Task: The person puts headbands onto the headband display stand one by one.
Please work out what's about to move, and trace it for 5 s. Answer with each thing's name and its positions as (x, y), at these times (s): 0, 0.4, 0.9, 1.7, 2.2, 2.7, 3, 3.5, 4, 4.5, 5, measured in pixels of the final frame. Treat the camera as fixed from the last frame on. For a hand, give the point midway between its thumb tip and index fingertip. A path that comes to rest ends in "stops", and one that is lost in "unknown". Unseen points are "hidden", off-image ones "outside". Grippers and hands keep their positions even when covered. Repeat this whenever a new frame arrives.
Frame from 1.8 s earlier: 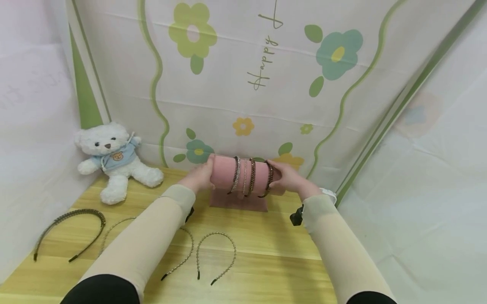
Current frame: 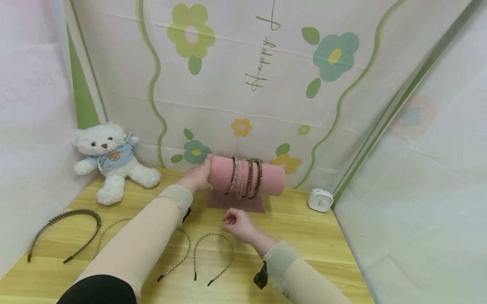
thin beaded headband: (213, 234) (213, 234) (213, 235) (246, 230) (282, 219) (304, 198) (302, 181) (290, 175) (287, 175) (280, 176) (274, 177)
right hand: (223, 225) (217, 238) (219, 237) (247, 233) (281, 217) (309, 194) (306, 175) (293, 167) (289, 166) (281, 164) (277, 165)

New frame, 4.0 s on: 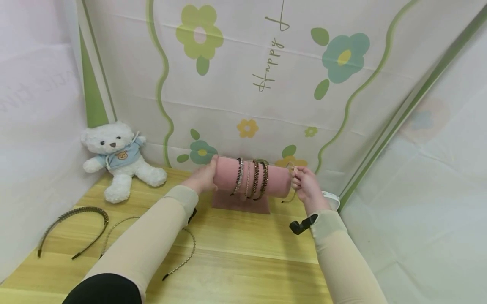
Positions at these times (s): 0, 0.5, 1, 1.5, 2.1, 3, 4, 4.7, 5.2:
thin beaded headband: (293, 177) (286, 178) (280, 179) (278, 180) (276, 179) (269, 181) stops
left hand: (216, 171) (216, 171) (216, 170) (215, 171) (216, 171) (216, 170) (216, 170) (194, 200) (174, 230)
right hand: (295, 168) (287, 166) (283, 166) (279, 172) (273, 175) (268, 176) (276, 179) (280, 180) (280, 181)

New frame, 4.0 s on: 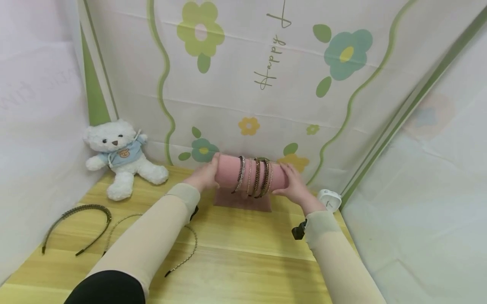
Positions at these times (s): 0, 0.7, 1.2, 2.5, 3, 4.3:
thin beaded headband: (195, 233) (195, 233) (195, 233) (189, 206) (200, 186) (228, 167)
left hand: (218, 168) (195, 198) (176, 228) (201, 200) (199, 177) (229, 150)

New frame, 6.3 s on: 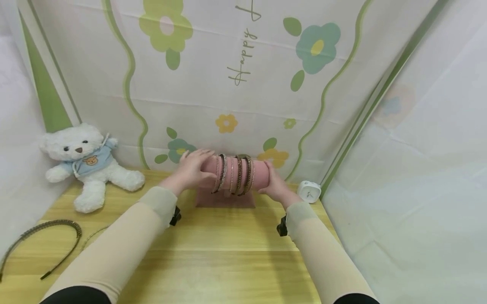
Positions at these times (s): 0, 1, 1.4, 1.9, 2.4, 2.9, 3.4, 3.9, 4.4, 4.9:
thin twisted metallic headband: (102, 229) (102, 229) (102, 229) (113, 233) (122, 234) (125, 249) (126, 232) (161, 208) (163, 198) (165, 184)
left hand: (213, 164) (113, 215) (111, 228) (112, 230) (129, 229) (141, 240) (147, 225) (171, 204) (172, 195) (173, 177)

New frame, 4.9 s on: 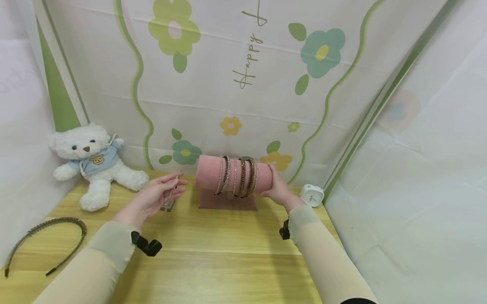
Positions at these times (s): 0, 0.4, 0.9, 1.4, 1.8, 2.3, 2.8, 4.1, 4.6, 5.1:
thin twisted metallic headband: (176, 181) (183, 165) (194, 162) (203, 170) (214, 171) stops
dark olive toothed headband: (55, 220) (55, 220) (55, 220) (55, 220) (55, 220) (55, 220) (55, 220) (55, 220) (73, 217) (89, 215)
left hand: (178, 177) (184, 159) (194, 154) (206, 154) (216, 157) (215, 158) (213, 171) unknown

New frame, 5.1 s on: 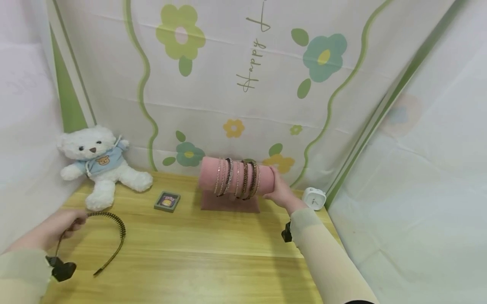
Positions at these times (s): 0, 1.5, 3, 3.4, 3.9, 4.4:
dark olive toothed headband: (94, 214) (160, 167) (208, 163) (211, 167) (211, 170) (212, 172)
left hand: (87, 217) (161, 165) (208, 156) (213, 161) stops

